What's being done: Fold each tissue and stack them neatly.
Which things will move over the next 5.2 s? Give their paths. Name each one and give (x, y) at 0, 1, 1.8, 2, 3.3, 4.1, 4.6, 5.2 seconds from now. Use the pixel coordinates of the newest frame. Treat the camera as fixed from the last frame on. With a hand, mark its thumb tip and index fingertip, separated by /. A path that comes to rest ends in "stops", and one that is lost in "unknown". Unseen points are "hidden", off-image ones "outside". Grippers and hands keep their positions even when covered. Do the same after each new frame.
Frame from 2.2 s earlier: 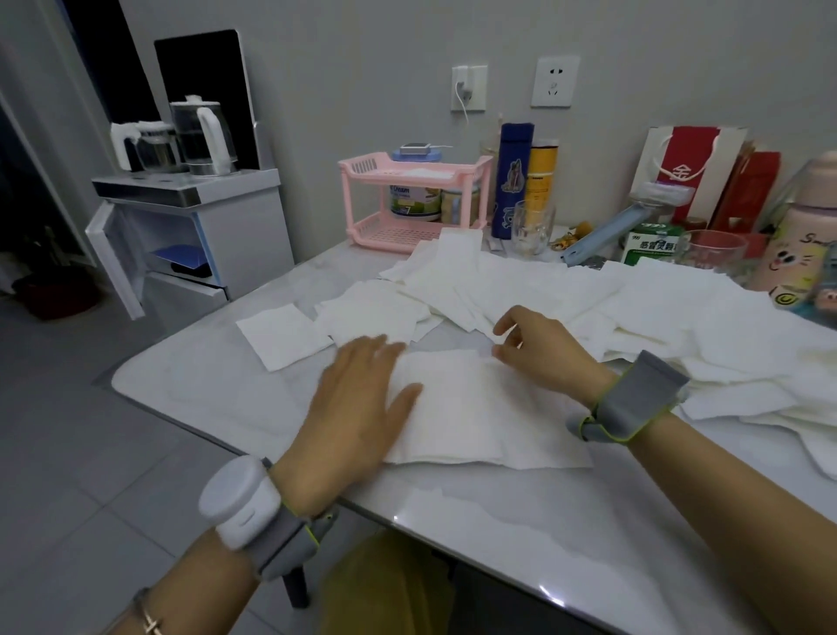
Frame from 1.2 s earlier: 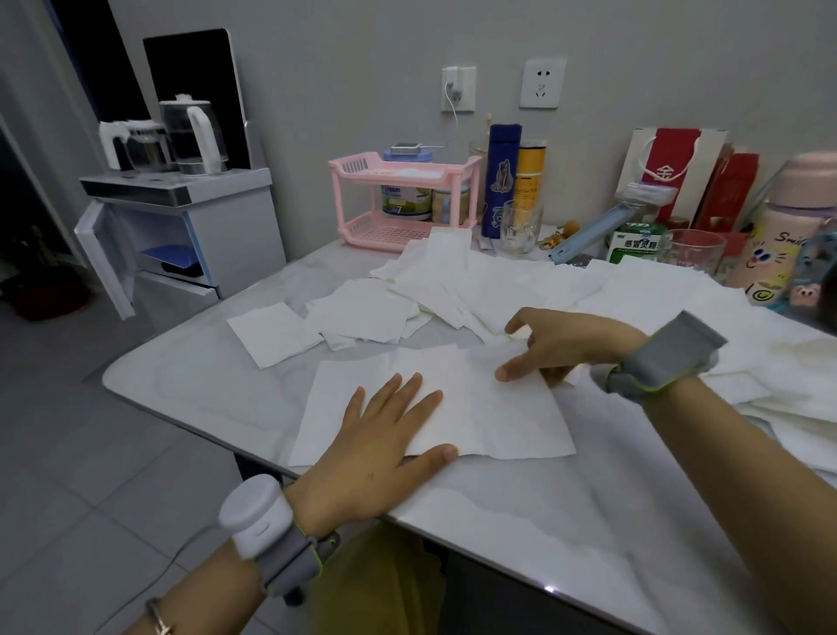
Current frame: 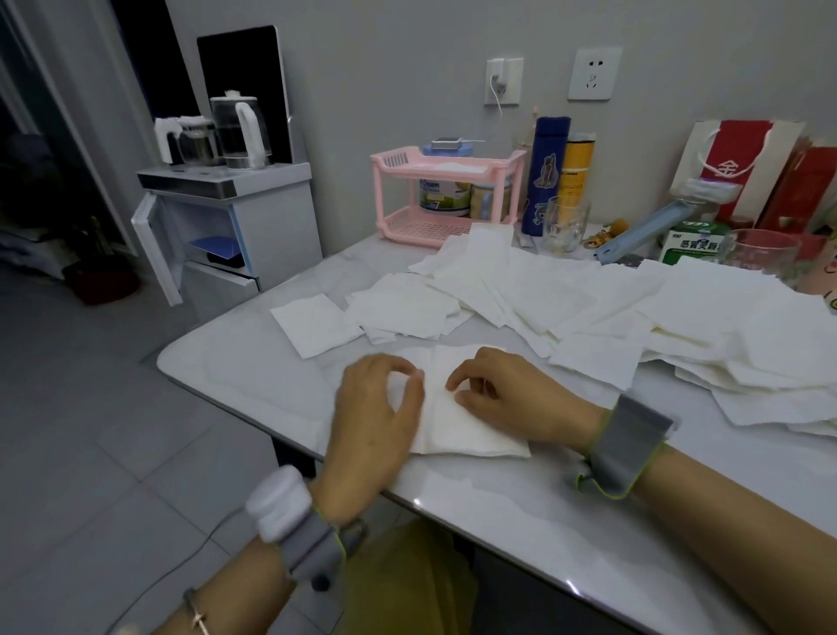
white tissue: (416, 399) (416, 399) (416, 399) (416, 399) (416, 399) (416, 399) (392, 393) (479, 409)
white tissue: (316, 325) (317, 339) (409, 310) (458, 328) (520, 390) (567, 430) stops
left hand: (414, 368)/(416, 370) (315, 342)/(302, 345) (389, 290)/(400, 303) (407, 275)/(452, 303) (453, 343)/(435, 339) (386, 374)/(342, 374) (393, 347)/(365, 366) (404, 323)/(407, 314)
right hand: (454, 389)/(444, 383) (459, 376)/(449, 378) (421, 346)/(419, 303) (428, 323)/(434, 293) (548, 348)/(556, 331) (487, 362)/(481, 349) (470, 408)/(455, 392) (467, 359)/(454, 353)

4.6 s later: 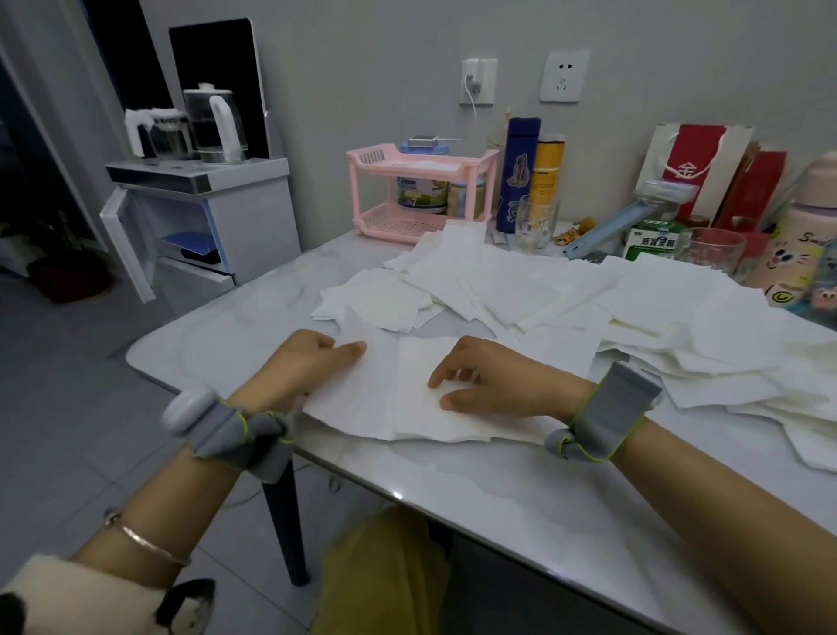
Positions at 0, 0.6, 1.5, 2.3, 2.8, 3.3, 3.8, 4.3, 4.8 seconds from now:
white tissue: (360, 382) (436, 394) (436, 394) (436, 394) hidden hidden hidden hidden hidden
white tissue: (477, 412) (477, 412) (477, 412) (477, 412) (477, 412) (477, 412) (477, 412) (477, 412) (529, 395)
white tissue: (375, 297) (375, 297) (378, 296) (383, 296) (403, 372) (399, 387) (363, 399) stops
left hand: (364, 340)/(336, 359) (376, 317)/(380, 309) (340, 277)/(341, 283) (340, 192)/(346, 206) (344, 303)/(346, 309) (346, 332)/(329, 309) (456, 444)/(463, 376) stops
right hand: (437, 397)/(424, 383) (434, 350)/(422, 345) (433, 382)/(416, 384) (442, 306)/(430, 305) (451, 354)/(470, 336) (483, 326)/(492, 322) (495, 361)/(475, 327) (491, 363)/(492, 345) (487, 352)/(513, 333)

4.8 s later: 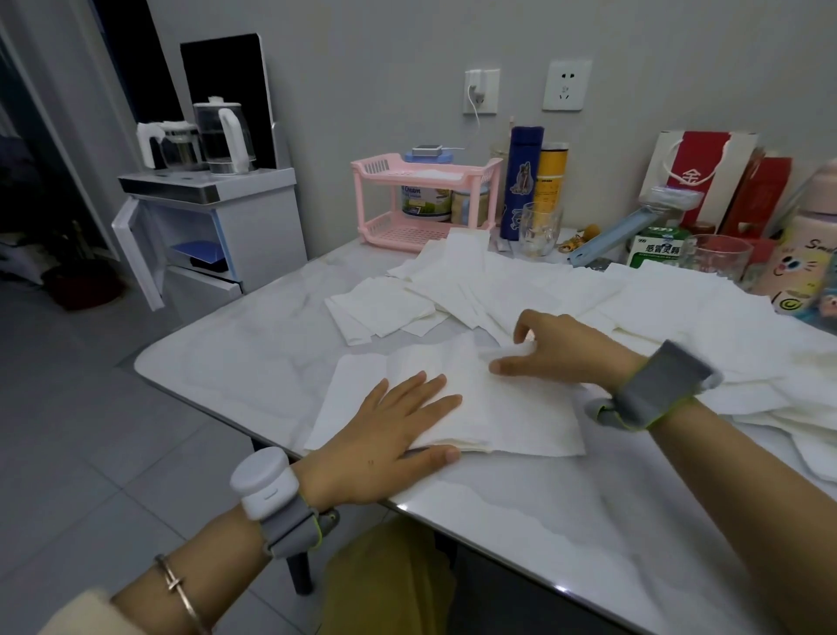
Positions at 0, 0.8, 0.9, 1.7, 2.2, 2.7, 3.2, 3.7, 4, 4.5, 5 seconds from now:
white tissue: (530, 403) (445, 409) (445, 409) (445, 409) (445, 409) (445, 409) (445, 409) (445, 409) (445, 409) (445, 409) hidden
white tissue: (388, 304) (388, 304) (388, 304) (388, 304) (390, 301) (380, 237) (440, 341) (481, 326) (454, 325) (475, 326) (477, 380)
left hand: (456, 451)/(463, 389) (391, 345)/(391, 342) (385, 334)/(383, 322) (398, 323)/(385, 309) (374, 322)/(372, 322) (336, 220)/(336, 217) (402, 269)/(411, 275) (429, 310)/(454, 315) (431, 310)/(437, 315) (430, 281)/(436, 309) (433, 343)/(399, 361)
right hand: (489, 360)/(515, 341) (442, 371)/(433, 375) (435, 385)/(427, 387) (444, 385)/(432, 384) (457, 365)/(444, 363) (476, 332)/(472, 314) (465, 314)/(456, 321) (488, 292)/(481, 287) (499, 294)/(511, 275) (485, 281)/(494, 296) (515, 355)/(523, 346)

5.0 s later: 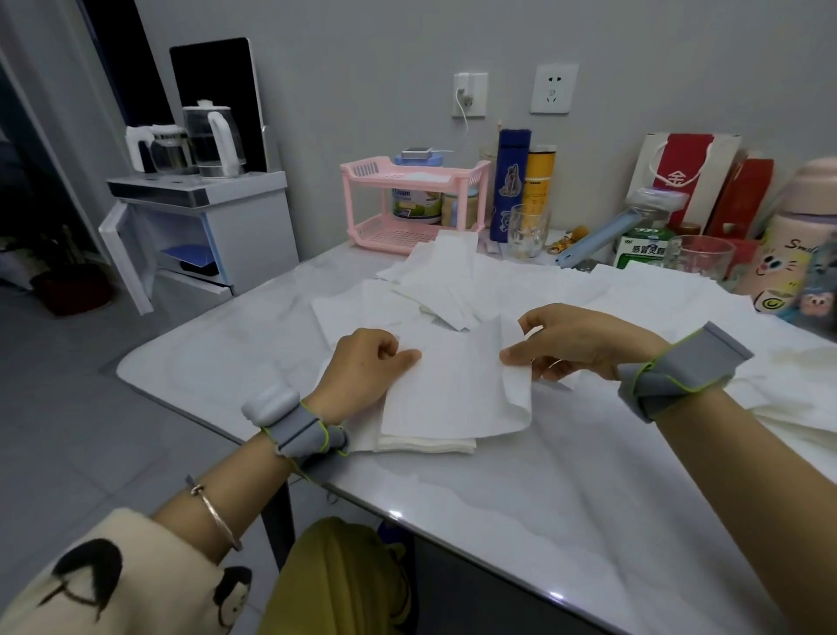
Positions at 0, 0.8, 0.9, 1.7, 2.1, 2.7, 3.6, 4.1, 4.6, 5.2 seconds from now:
white tissue: (362, 429) (362, 429) (362, 429) (334, 408) (402, 400) stops
white tissue: (458, 382) (456, 397) (511, 428) stops
white tissue: (356, 312) (356, 312) (356, 312) (356, 312) (356, 312) (356, 312) (331, 307) (337, 316) (394, 333) (406, 345)
left hand: (416, 346)/(382, 364) (408, 363)/(381, 343) (390, 349)/(364, 336) (349, 377)/(313, 392) (378, 316)/(395, 351) (365, 334)/(351, 318) (284, 292)/(284, 288) (367, 315)/(356, 275) (351, 346)/(350, 310) (380, 349)/(393, 334)
right hand: (498, 357)/(507, 348) (509, 374)/(524, 361) (544, 344)/(556, 318) (418, 415)/(403, 387) (432, 389)/(422, 384) (422, 390)/(406, 384) (420, 393)/(406, 389) (453, 292)/(431, 321) (446, 323)/(431, 293) (457, 322)/(442, 291)

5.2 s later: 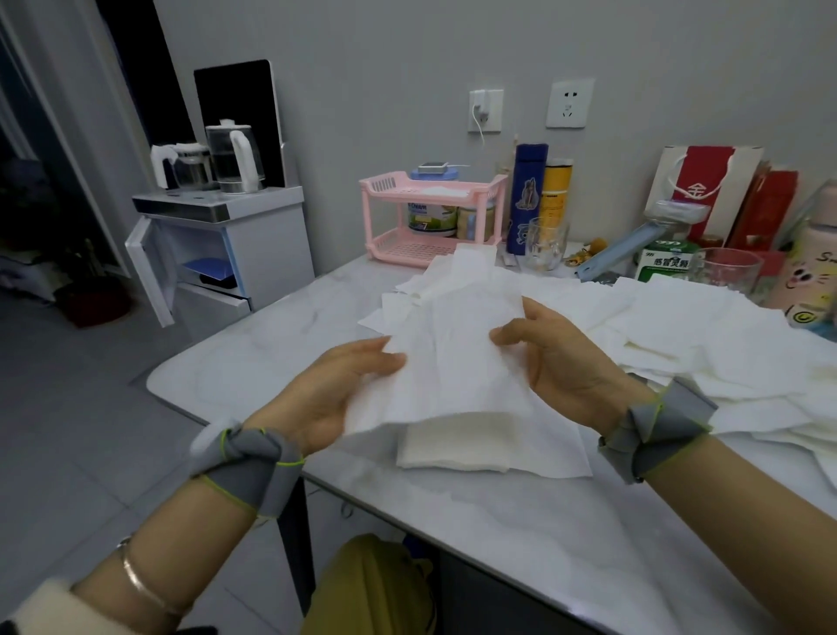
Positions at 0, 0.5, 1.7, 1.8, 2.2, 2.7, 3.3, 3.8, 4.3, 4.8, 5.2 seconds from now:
white tissue: (547, 443) (547, 443) (547, 443) (547, 443) (542, 425) (519, 385) (457, 419) stops
white tissue: (445, 360) (430, 404) (358, 415) stops
white tissue: (581, 367) (581, 367) (581, 367) (581, 367) (581, 367) (581, 367) (581, 367) (553, 371) (544, 357) (536, 304) (532, 350)
left hand: (410, 362)/(422, 347) (391, 377)/(374, 351) (473, 455)/(466, 389) (471, 458)/(462, 392) (469, 465)/(460, 391) (473, 461)/(461, 391) (457, 422)/(450, 373) (464, 443)/(457, 398) (466, 431)/(458, 386) (436, 401)/(426, 354) (587, 377)/(559, 331)
right hand: (487, 335)/(470, 304) (464, 396)/(479, 357) (501, 389)/(493, 344) (500, 387)/(492, 345) (500, 379)/(509, 332) (498, 347)/(497, 350) (460, 394)/(450, 396) (533, 387)/(547, 351) (557, 339)/(559, 344) (576, 227)/(568, 225) (476, 294)/(478, 286)

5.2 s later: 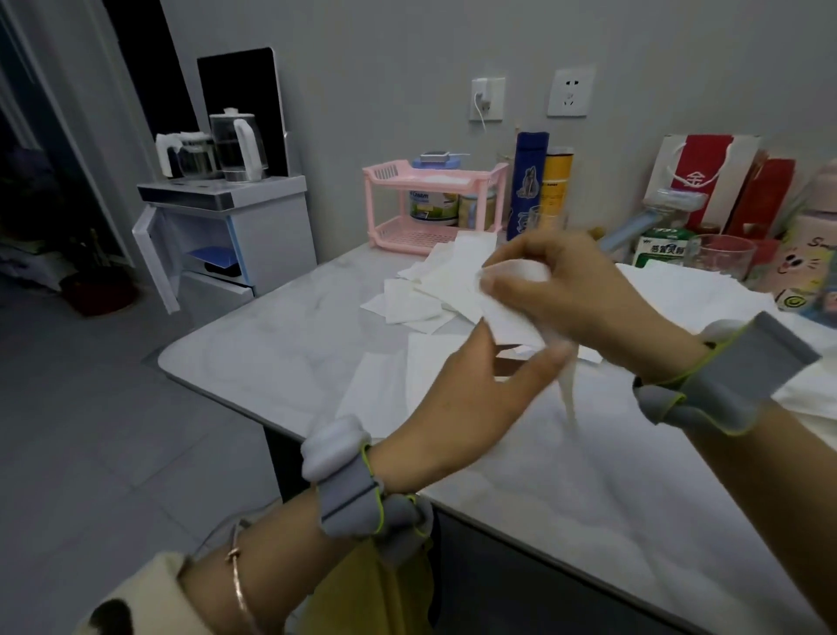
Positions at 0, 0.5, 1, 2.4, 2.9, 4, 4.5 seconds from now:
white tissue: (373, 390) (373, 390) (373, 390) (380, 372) (443, 373) (447, 384) (447, 384)
white tissue: (523, 314) (529, 356) (499, 374) (517, 395) stops
white tissue: hidden hidden hidden (530, 299) (530, 299) (516, 292) (510, 259)
left hand: (576, 344)/(553, 306) (488, 300)/(516, 304) (442, 340)/(424, 353) (369, 355)/(353, 375) (462, 359)/(452, 332) (410, 333)/(429, 342) (394, 327)/(410, 330)
right hand: (475, 271)/(477, 263) (504, 277)/(501, 254) (517, 314)/(518, 307) (444, 401)/(430, 383) (477, 361)/(465, 354) (509, 317)/(524, 305) (544, 260)/(536, 252)

